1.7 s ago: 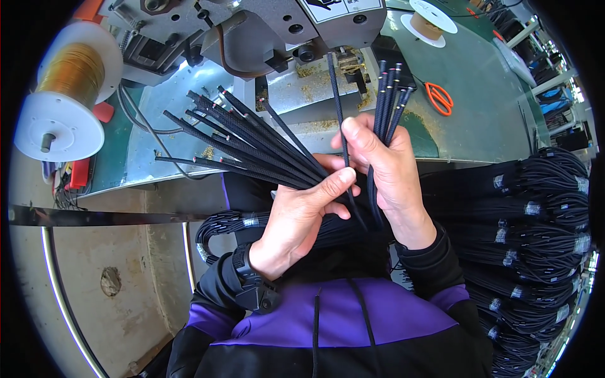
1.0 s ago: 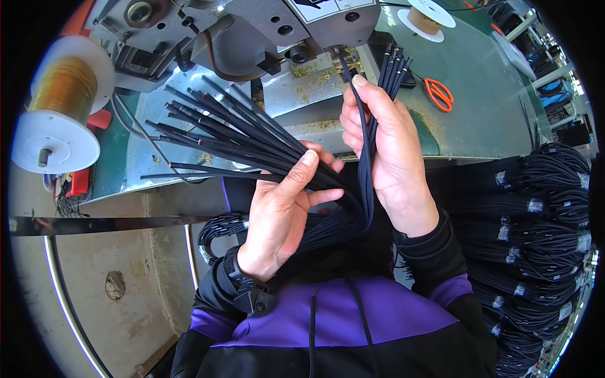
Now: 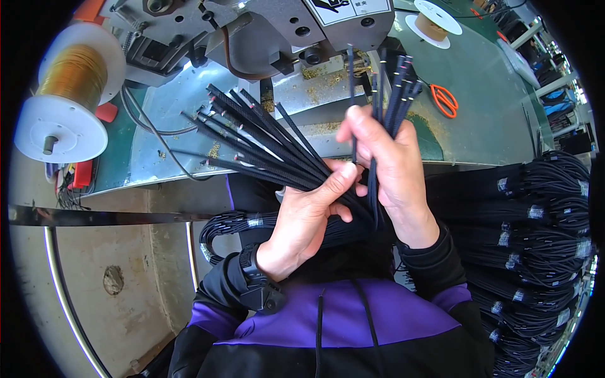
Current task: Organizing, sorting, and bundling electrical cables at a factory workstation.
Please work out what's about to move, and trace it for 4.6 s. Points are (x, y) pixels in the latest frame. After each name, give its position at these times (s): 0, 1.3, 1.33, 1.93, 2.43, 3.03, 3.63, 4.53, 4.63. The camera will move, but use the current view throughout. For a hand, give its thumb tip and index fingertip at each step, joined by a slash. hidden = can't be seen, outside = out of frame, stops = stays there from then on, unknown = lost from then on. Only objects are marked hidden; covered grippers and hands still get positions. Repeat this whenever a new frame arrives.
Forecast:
taped bundle of black cables: (348, 200) (356, 211) (357, 211) (353, 207) (350, 203) (354, 207) (355, 211) (352, 202) (351, 202)
left hand: (342, 166)/(349, 167) (358, 181)/(355, 180) (362, 185)/(359, 185) (344, 173)/(350, 171) (335, 162)/(341, 160) (323, 166)/(335, 163) (344, 171)/(343, 167) (308, 154)/(323, 151) (308, 151)/(323, 147)
right hand: (358, 107)/(345, 134) (362, 100)/(354, 121) (361, 106)/(355, 127) (362, 108)/(351, 131) (357, 94)/(345, 116) (375, 96)/(361, 119) (368, 106)/(357, 124) (366, 73)/(359, 90) (366, 69)/(355, 85)

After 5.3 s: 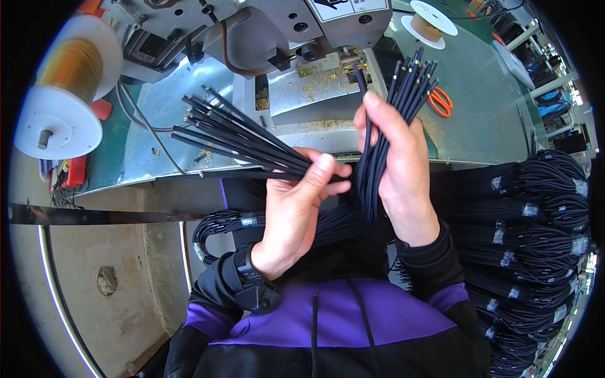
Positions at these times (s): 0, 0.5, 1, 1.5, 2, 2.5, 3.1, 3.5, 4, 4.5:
taped bundle of black cables: (350, 206) (348, 204) (348, 202) (354, 209) (353, 200) (362, 206) (344, 209) (345, 207) (333, 194) (343, 211)
left hand: (333, 163)/(330, 158) (333, 165)/(337, 165) (313, 150)/(320, 146) (344, 175)/(340, 170) (313, 153)/(319, 149) (355, 178)/(355, 176) (330, 161)/(345, 173) (322, 159)/(329, 161) (366, 198)/(363, 203) (330, 160)/(341, 157)
right hand: (368, 99)/(357, 117) (351, 98)/(340, 114) (359, 73)/(348, 92) (365, 109)/(355, 124) (371, 81)/(360, 103) (367, 120)/(345, 121) (370, 115)/(359, 149) (363, 75)/(344, 101) (344, 129)/(335, 149) (359, 76)/(345, 103)

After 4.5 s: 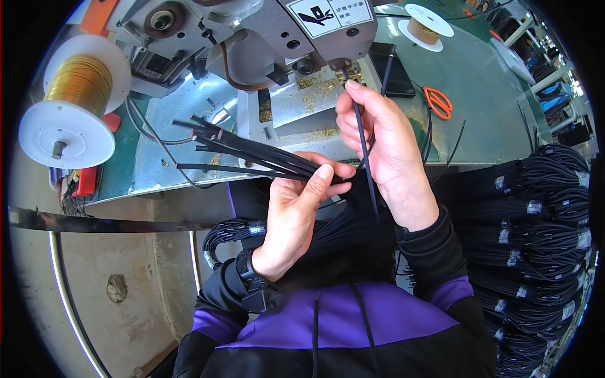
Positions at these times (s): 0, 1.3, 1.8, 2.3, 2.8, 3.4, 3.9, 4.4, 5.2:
taped bundle of black cables: (342, 215) (345, 213) (345, 209) (347, 213) (347, 208) (352, 211) (354, 212) (345, 208) (354, 208)
left hand: (328, 167)/(339, 165) (332, 165)/(341, 165) (311, 154)/(329, 153) (332, 163)/(346, 167) (314, 161)/(328, 155) (337, 170)/(343, 166) (338, 175)/(344, 171) (311, 153)/(318, 152) (339, 183)/(336, 171)
right hand: (352, 86)/(341, 113) (354, 99)/(344, 131) (356, 76)/(344, 103) (360, 94)/(354, 124) (357, 84)/(357, 117) (359, 95)/(347, 123) (347, 105)/(336, 132) (350, 76)/(332, 93) (369, 104)/(356, 128)

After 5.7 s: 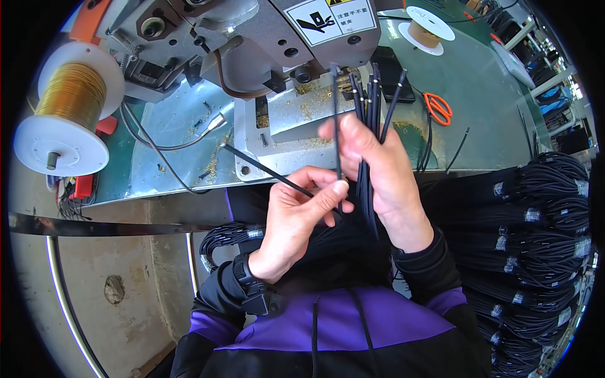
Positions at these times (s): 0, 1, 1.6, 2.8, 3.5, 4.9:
taped bundle of black cables: (354, 215) (356, 216) (346, 234) (318, 231) (328, 278) (520, 361)
left hand: (337, 189)/(339, 181) (321, 167)/(322, 148) (296, 235)/(299, 229) (285, 278)/(286, 246) (215, 296)/(222, 270) unknown
right hand: (347, 118)/(336, 136) (361, 107)/(351, 131) (555, 144)/(537, 148) (388, 263)/(360, 262) (445, 262)/(408, 244) outside

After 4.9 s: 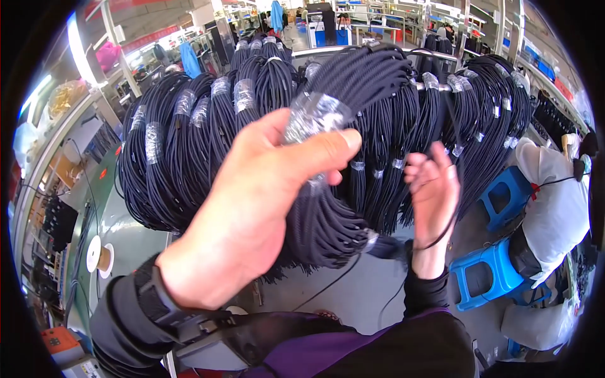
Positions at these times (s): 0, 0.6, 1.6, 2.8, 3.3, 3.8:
taped bundle of black cables: (321, 142) (321, 153) (267, 159) hidden hidden hidden
left hand: (364, 143)/(350, 134) (358, 171)/(346, 161) (175, 300)/(182, 288) unknown
right hand: (457, 170)/(448, 143) (489, 118)/(487, 106) (391, 224)/(393, 214) unknown

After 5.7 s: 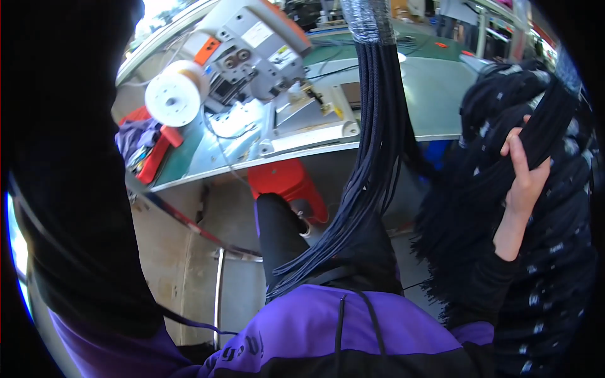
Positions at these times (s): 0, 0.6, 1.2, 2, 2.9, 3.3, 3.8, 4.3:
taped bundle of black cables: (383, 118) (502, 169) (295, 241) (321, 242) (331, 233) (325, 239) (330, 238) (330, 235)
right hand: (514, 137)/(522, 114) (561, 211)/(573, 210) (353, 285)/(350, 263) (381, 253)/(391, 254) (378, 225)/(376, 215) (349, 268)/(352, 254) (379, 227)/(381, 226) (371, 236)/(372, 222)

